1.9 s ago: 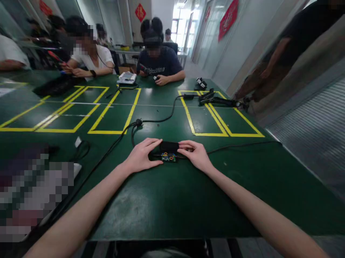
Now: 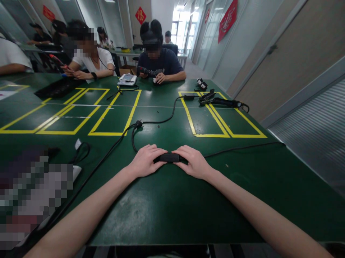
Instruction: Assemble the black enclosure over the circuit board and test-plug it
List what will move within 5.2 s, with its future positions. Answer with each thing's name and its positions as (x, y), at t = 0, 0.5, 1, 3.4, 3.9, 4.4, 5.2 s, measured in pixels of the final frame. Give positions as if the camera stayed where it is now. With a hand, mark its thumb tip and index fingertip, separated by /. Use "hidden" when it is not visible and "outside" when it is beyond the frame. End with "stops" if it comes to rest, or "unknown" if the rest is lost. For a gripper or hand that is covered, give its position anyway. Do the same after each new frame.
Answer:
black enclosure top cover: (170, 156) (171, 157) (167, 156) hidden (242, 130) hidden hidden
black enclosure bottom shell: (170, 161) (171, 161) (168, 161) hidden (239, 139) (238, 138) (236, 137)
right hand: (174, 161)/(170, 155) (173, 163)/(169, 154) (175, 165)/(168, 162) unknown

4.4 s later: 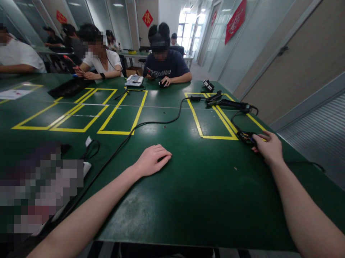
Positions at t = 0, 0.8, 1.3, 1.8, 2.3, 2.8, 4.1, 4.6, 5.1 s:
black enclosure top cover: hidden hidden hidden hidden (180, 159) (184, 153) (179, 149) stops
black enclosure bottom shell: (247, 141) (245, 139) (245, 138) (219, 155) (183, 180) (185, 182) (184, 173) stops
green circuit board with attached power cord: (247, 136) (249, 135) (261, 134) (227, 150) (185, 169) (184, 163) (181, 160) stops
left hand: (170, 157)/(172, 159) (171, 157)/(173, 159) (171, 157)/(172, 160) (171, 157)/(171, 160) (179, 175)/(178, 160) (182, 179)/(183, 156) (173, 160)/(172, 155) (175, 172)/(174, 150) (173, 169)/(174, 149)

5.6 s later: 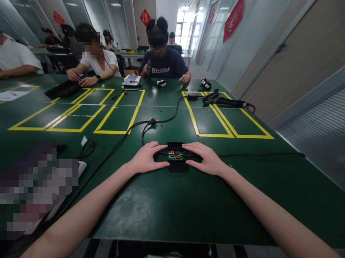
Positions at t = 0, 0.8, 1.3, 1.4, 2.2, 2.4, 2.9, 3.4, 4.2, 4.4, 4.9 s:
black enclosure bottom shell: (178, 167) (178, 166) (178, 166) (178, 166) (177, 160) stops
left hand: (168, 164)/(167, 147) (163, 151)/(163, 153) (165, 155)/(162, 160) (165, 156)/(162, 161) (164, 156)/(162, 158) (165, 155)/(163, 157) (165, 155)/(167, 152) (166, 154)/(172, 148) stops
right hand: (186, 160)/(182, 148) (191, 152)/(190, 155) (191, 155)/(195, 161) (191, 155)/(195, 162) (189, 154)/(192, 160) (188, 152)/(192, 160) (187, 154)/(190, 161) (187, 151)/(183, 140) (185, 150)/(182, 143) stops

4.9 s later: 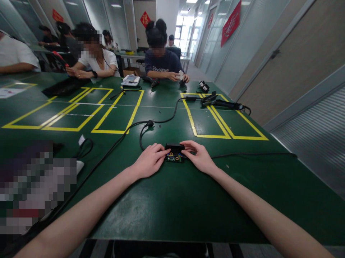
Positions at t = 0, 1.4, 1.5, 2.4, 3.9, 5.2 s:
black enclosure top cover: (175, 149) (173, 157) (173, 157) (177, 163) (181, 159) (174, 160)
black enclosure bottom shell: (174, 160) (173, 163) (173, 163) (178, 168) (180, 165) (174, 165)
left hand: (164, 156)/(171, 151) (166, 165)/(170, 154) (166, 165)/(171, 155) (172, 169)/(171, 159) (171, 162)/(178, 156) (173, 166)/(170, 160)
right hand: (182, 151)/(178, 145) (181, 164)/(180, 162) (182, 165)/(180, 164) (179, 168)/(173, 160) (180, 161)/(176, 160) (175, 167)/(176, 162)

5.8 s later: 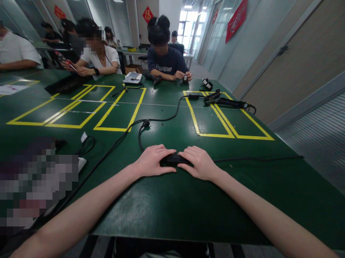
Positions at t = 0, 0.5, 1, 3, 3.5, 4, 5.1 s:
black enclosure top cover: (175, 158) (179, 160) (180, 161) hidden (259, 134) hidden hidden
black enclosure bottom shell: (174, 163) (179, 165) (180, 166) hidden (254, 143) hidden (235, 138)
green circuit board with attached power cord: hidden hidden hidden hidden (253, 139) (261, 138) (248, 138)
left hand: (177, 168)/(175, 154) (172, 163)/(180, 151) (176, 167)/(175, 157) (171, 162)/(175, 155) stops
right hand: (177, 165)/(176, 158) (181, 156)/(176, 155) (178, 172)/(176, 159) unknown

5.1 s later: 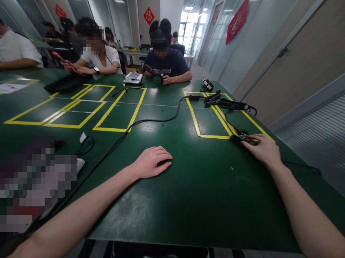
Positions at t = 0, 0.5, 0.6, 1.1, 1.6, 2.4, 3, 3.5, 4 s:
black enclosure top cover: hidden (173, 165) (172, 168) (176, 158) (174, 154) (174, 148) stops
black enclosure bottom shell: (236, 140) (190, 186) (189, 188) (190, 185) (192, 186) (183, 174) (183, 174) (183, 176) (179, 170)
green circuit board with attached power cord: (250, 140) (185, 174) (184, 177) (184, 169) (182, 165) (180, 159) (184, 170) (183, 173) (179, 168)
left hand: (171, 163)/(173, 161) (176, 175)/(176, 160) (177, 183)/(174, 167) (171, 168)/(172, 159) (168, 162)/(170, 161) (166, 157)/(169, 156) (169, 166)/(172, 166) (168, 169)/(170, 171) (165, 166)/(164, 168)
right hand: (237, 142)/(242, 141) (188, 178)/(181, 171) (186, 181)/(178, 172) (190, 174)/(184, 165) (187, 179)/(180, 156) (192, 160)/(189, 160) (195, 168)/(194, 169) (193, 172)/(193, 174) (189, 165)/(191, 172)

